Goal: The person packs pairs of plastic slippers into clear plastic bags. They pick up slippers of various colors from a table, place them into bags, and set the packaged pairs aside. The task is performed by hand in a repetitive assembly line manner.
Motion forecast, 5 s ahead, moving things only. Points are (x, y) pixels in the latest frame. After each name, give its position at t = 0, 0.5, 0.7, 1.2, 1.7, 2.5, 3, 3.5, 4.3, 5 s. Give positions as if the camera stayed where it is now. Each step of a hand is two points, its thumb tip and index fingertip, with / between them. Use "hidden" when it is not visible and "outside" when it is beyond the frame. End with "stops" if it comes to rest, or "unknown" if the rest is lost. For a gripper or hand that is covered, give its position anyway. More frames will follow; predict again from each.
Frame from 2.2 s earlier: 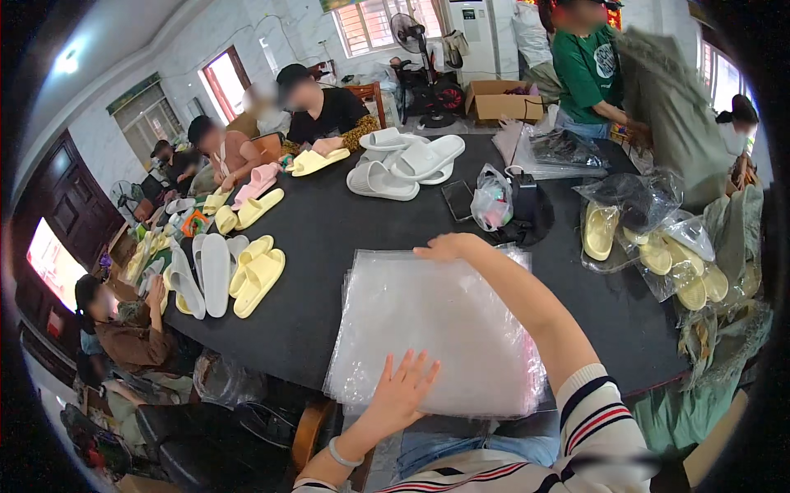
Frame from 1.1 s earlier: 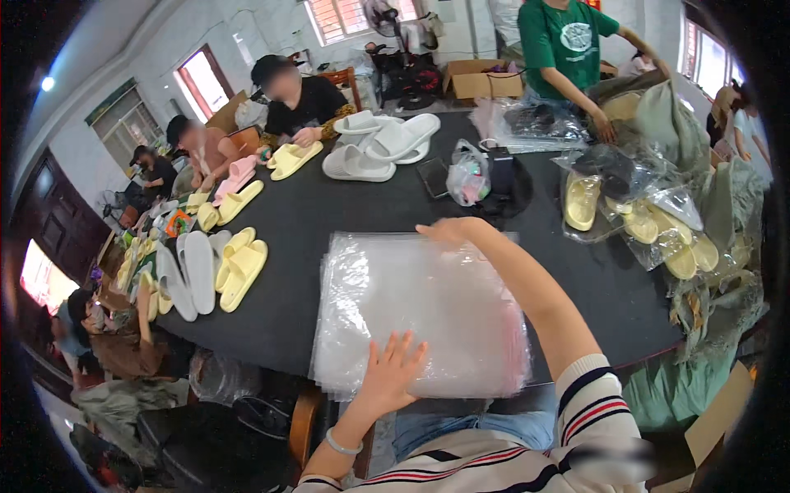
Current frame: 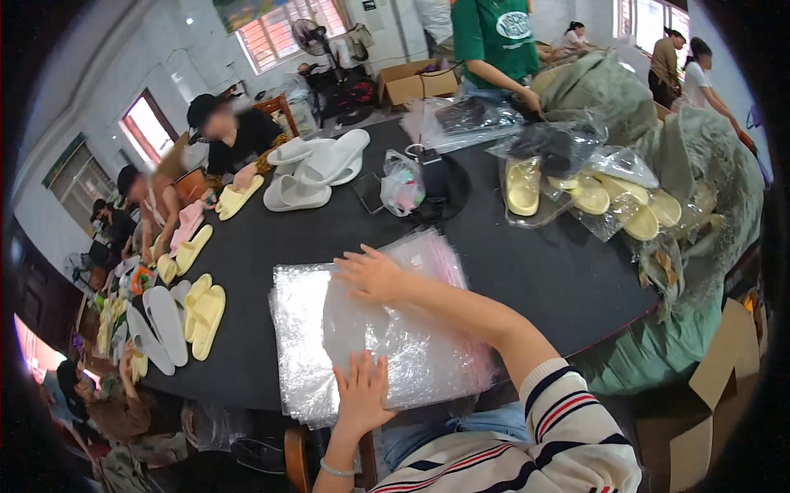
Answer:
pair of yellow slippers: (523, 186) (526, 180) (526, 181) (534, 188) (549, 273) (535, 273) (458, 266) (352, 331) (432, 308) (391, 290)
clear plastic bag: (530, 194) (532, 188) (530, 188) (536, 191) (544, 270) (540, 275) (470, 255) (366, 328) (375, 328) (363, 332)
left hand: (402, 409)/(382, 358) (398, 411)/(377, 361) (395, 411)/(374, 360) (398, 410)/(377, 361) (398, 427)/(365, 360) (340, 355)/(319, 328) (336, 353)/(318, 329) (286, 346)/(286, 332) (321, 337)/(306, 316) (350, 345)/(320, 319)
right hand: (352, 292)/(339, 270) (500, 201)/(504, 190) (496, 205)/(498, 194) (539, 211)/(532, 199) (611, 322)/(601, 323) (543, 280)/(531, 256) (478, 281)/(460, 264) (364, 333)/(346, 323) (448, 308)/(430, 299) (421, 292)/(411, 268)

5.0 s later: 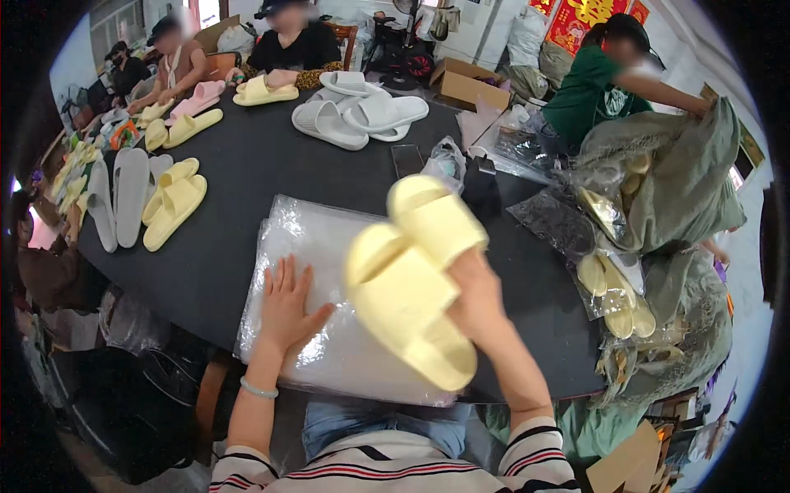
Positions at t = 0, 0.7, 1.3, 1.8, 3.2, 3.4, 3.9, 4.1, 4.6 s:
stack of clear plastic bags: (346, 302) (346, 302) (346, 302) (346, 302) (346, 302) (360, 300) (354, 297) (353, 292) (373, 281)
pair of yellow slippers: (416, 277) (376, 269) (384, 278) (355, 260) (173, 198) stops
left hand: (327, 306)/(306, 265) (303, 297)/(290, 261) (390, 307)/(384, 272) (356, 267)/(343, 240) (237, 245)/(241, 242) (251, 266)/(246, 257) (257, 265)/(254, 273) (257, 261)/(258, 266) (281, 254)/(279, 260)
right hand: (436, 290)/(438, 263) (376, 273)/(383, 261) (430, 280)/(431, 263) (428, 288)/(425, 270) (453, 264)/(464, 247) (445, 261)/(462, 245) (432, 260)/(451, 243) (424, 256)/(443, 239) (420, 251)/(440, 233)

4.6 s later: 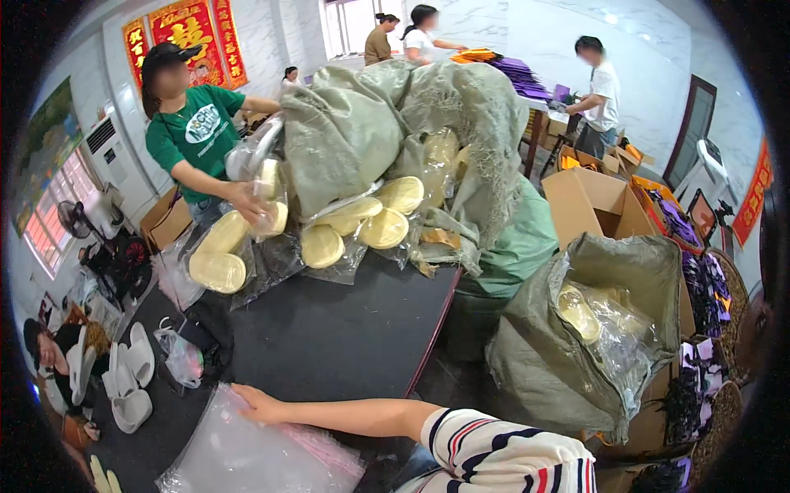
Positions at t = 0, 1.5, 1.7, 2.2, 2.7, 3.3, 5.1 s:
stack of clear plastic bags: (257, 458) (288, 461) (285, 467) (272, 487) outside outside hidden
left hand: outside outside/(274, 489) outside outside outside outside unknown
right hand: (238, 413)/(231, 385) (253, 389)/(246, 376) (252, 392)/(245, 379) (249, 390)/(242, 380) (249, 382)/(243, 375) (253, 378)/(248, 375) (254, 385)/(249, 382)

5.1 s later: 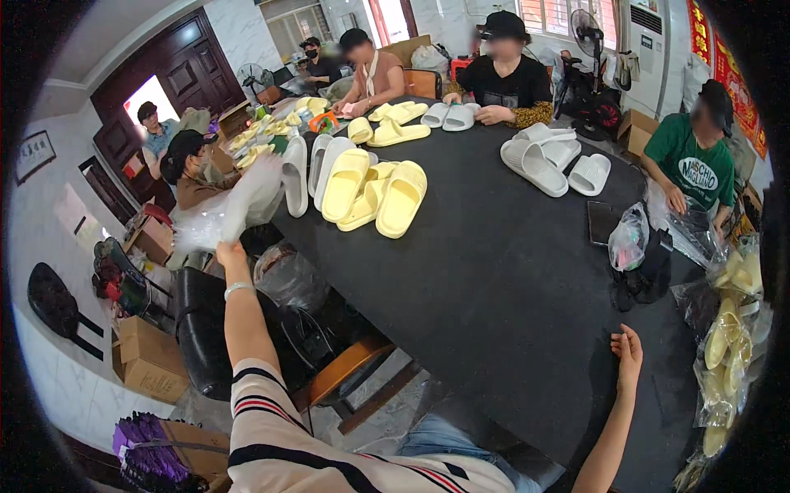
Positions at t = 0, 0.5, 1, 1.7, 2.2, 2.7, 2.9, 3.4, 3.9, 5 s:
stack of clear plastic bags: (232, 207) (258, 220) (240, 211) (248, 236) (248, 227) (238, 186) (236, 164) hidden hidden hidden
pair of yellow slippers: (728, 344) (728, 344) (728, 344) (728, 344) (728, 344) (728, 344) (728, 344) (728, 344) (729, 353) (586, 326)
clear plastic bag: (726, 349) (726, 349) (726, 349) (726, 349) (726, 349) (726, 349) (726, 349) (726, 349) (725, 360) (605, 334)
left hand: (220, 234)/(222, 230) (238, 243)/(238, 240) (217, 237)/(215, 235) (225, 257)/(224, 254) (234, 242)/(234, 240) (214, 226)/(216, 220) (230, 215)/(233, 209) (466, 219)/(466, 209) (533, 279)/(533, 256) (527, 294)/(535, 270)
right hand: (625, 334)/(623, 325) (624, 334)/(621, 326) (623, 335)/(620, 326) (624, 335)/(622, 327) (622, 335)/(620, 326) (619, 335)/(616, 326) (615, 336)/(613, 327) (614, 335)/(617, 321) (698, 371)/(690, 368) (661, 386)/(649, 400)

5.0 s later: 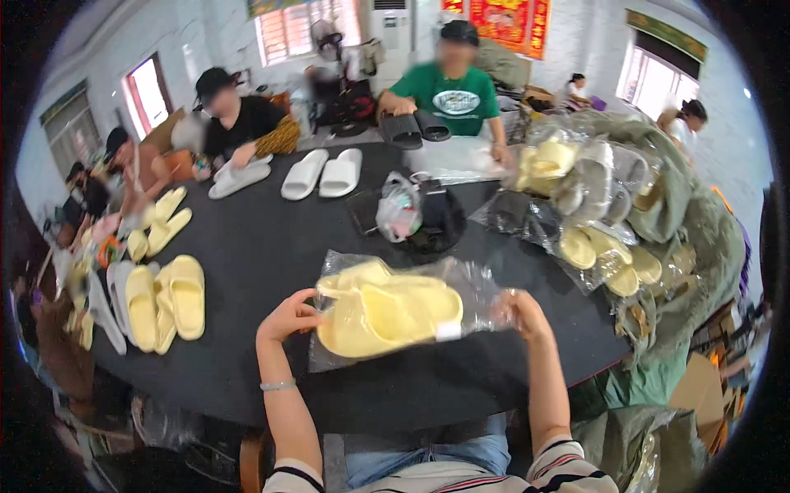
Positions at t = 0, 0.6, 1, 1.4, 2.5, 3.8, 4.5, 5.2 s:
pair of yellow slippers: (388, 311) (385, 321) (377, 351) (380, 344) (415, 323) (375, 327) (364, 325) (184, 308)
clear plastic bag: (405, 308) (399, 320) (394, 340) (392, 326) (396, 330) (400, 336) (386, 338) (386, 334)
left hand: (322, 318)/(320, 292) (332, 293)/(324, 277) (329, 298)/(327, 291) (313, 276)/(309, 265) (340, 286)/(333, 276) (319, 280)/(315, 273) (370, 327)/(357, 316) (180, 318)/(179, 311)
right hand: (510, 300)/(510, 317) (434, 312)/(435, 278) (440, 303)/(451, 291) (468, 269)/(470, 267) (418, 325)/(413, 304) (429, 298)/(424, 298) (439, 297)/(437, 295) (435, 299)/(433, 296)

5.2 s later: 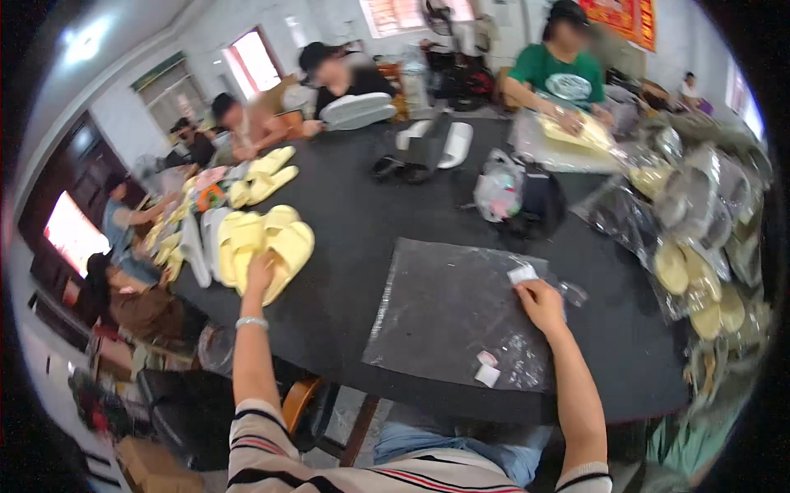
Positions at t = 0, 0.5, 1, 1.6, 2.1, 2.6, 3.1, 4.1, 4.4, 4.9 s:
black slippers in a clear bag: (620, 217) (620, 217) (620, 217) (606, 246) (574, 262) (539, 294) (477, 304) (475, 305) (479, 308) (476, 313)
left hand: (265, 265)/(266, 258) (361, 265)/(359, 244) (420, 282)/(415, 259) (424, 282)/(418, 259) (415, 270)/(417, 259) (409, 267)/(413, 260) (401, 271)/(404, 259) (396, 264)/(399, 253) (409, 281)/(410, 257) (423, 333)/(415, 270)
right hand: (515, 288)/(515, 286) (527, 283)/(526, 270) (634, 262)/(633, 255) (623, 291)/(624, 249) (466, 346)/(495, 276) (506, 365)/(495, 335) (420, 339)/(409, 314) (586, 321)/(591, 296) (563, 368)/(561, 366) (568, 326)/(557, 304)

